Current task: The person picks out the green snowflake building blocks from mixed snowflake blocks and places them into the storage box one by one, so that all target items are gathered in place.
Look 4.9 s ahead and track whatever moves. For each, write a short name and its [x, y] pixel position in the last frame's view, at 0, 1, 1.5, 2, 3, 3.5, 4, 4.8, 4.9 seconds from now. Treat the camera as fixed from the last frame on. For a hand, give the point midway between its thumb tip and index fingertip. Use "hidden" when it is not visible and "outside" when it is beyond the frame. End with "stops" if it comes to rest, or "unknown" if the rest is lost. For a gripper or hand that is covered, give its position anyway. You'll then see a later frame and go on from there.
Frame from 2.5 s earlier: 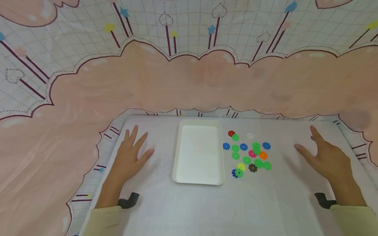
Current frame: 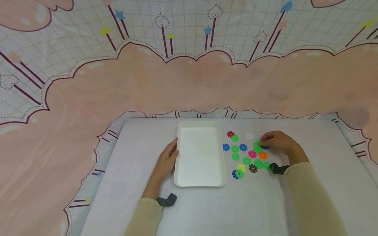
green snowflake block: [258, 144] [251, 141] [243, 137] [231, 135] [209, 134] [198, 136] [188, 134] stops
right hand: [255, 143] [247, 139] [238, 137] [228, 135] [207, 133] [195, 133] [187, 133] stops

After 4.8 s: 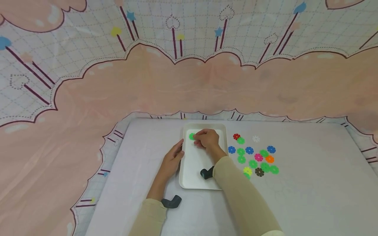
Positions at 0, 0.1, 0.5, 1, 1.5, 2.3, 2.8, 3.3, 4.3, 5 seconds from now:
right hand: [191, 136] [191, 136] [191, 136] [192, 136] [191, 137] [191, 135] [211, 129] [232, 130] [237, 139] [237, 140]

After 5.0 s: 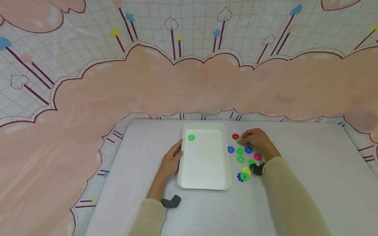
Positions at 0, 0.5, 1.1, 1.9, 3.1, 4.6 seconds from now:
green snowflake block: [240, 140] [240, 141] [240, 139] [237, 137] [212, 133] [200, 138]
right hand: [236, 140] [237, 140] [237, 137] [234, 136] [209, 130] [197, 138]

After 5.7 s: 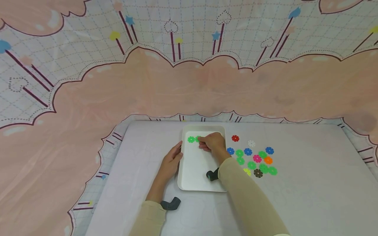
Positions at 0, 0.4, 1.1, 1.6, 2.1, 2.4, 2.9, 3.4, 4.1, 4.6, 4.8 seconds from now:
right hand: [198, 139] [198, 140] [198, 140] [198, 140] [197, 139] [197, 138] [202, 136] [219, 137] [235, 145] [235, 151] [235, 152]

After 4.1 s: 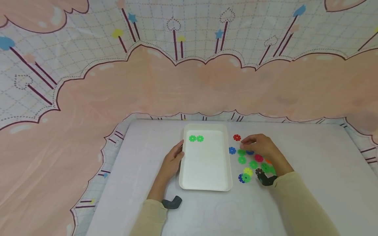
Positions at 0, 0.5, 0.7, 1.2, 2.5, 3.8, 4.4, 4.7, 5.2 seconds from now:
green snowflake block: [241, 152] [241, 152] [241, 152] [243, 152] [229, 144] [202, 144] [194, 148] stops
right hand: [236, 145] [236, 151] [237, 152] [239, 152] [227, 143] [200, 143] [193, 147] stops

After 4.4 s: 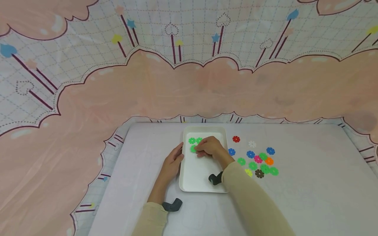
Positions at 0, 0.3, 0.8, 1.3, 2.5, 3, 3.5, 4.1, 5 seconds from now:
right hand: [192, 149] [191, 148] [191, 148] [191, 148] [192, 147] [191, 145] [202, 141] [227, 145] [236, 157]

